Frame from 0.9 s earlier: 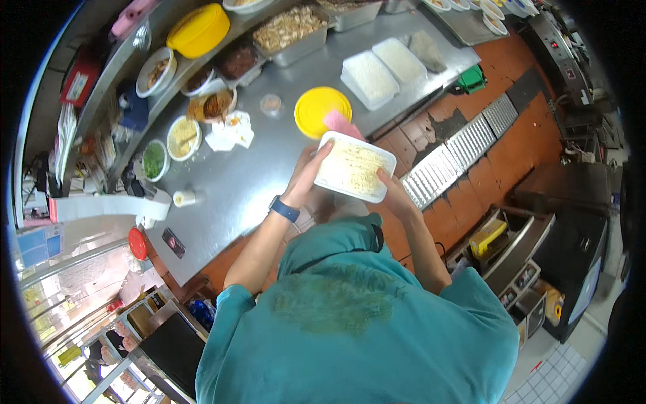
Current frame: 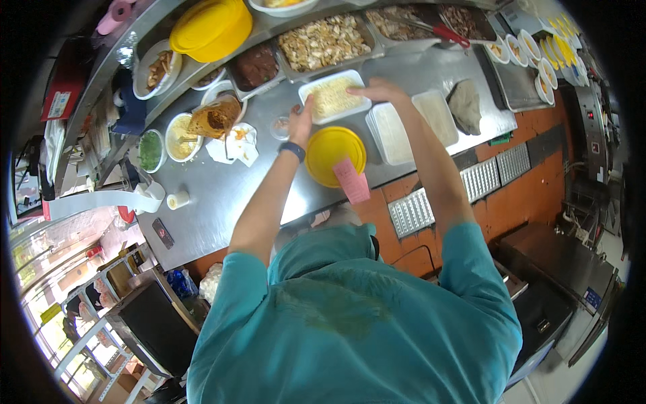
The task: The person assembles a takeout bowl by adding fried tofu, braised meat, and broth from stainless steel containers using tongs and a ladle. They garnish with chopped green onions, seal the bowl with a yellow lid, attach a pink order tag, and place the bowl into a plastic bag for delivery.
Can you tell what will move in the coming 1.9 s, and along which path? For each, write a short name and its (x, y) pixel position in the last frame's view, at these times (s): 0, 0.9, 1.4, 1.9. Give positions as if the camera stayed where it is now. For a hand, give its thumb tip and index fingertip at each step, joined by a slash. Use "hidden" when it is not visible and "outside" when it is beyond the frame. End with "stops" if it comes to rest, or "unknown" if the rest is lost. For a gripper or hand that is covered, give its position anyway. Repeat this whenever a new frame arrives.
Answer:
white rectangular container of rice: (334, 97) (279, 147) stops
left hand: (309, 98)/(298, 107) (279, 196)/(283, 201) (125, 239)/(118, 236) unknown
right hand: (349, 94)/(367, 86) outside unknown

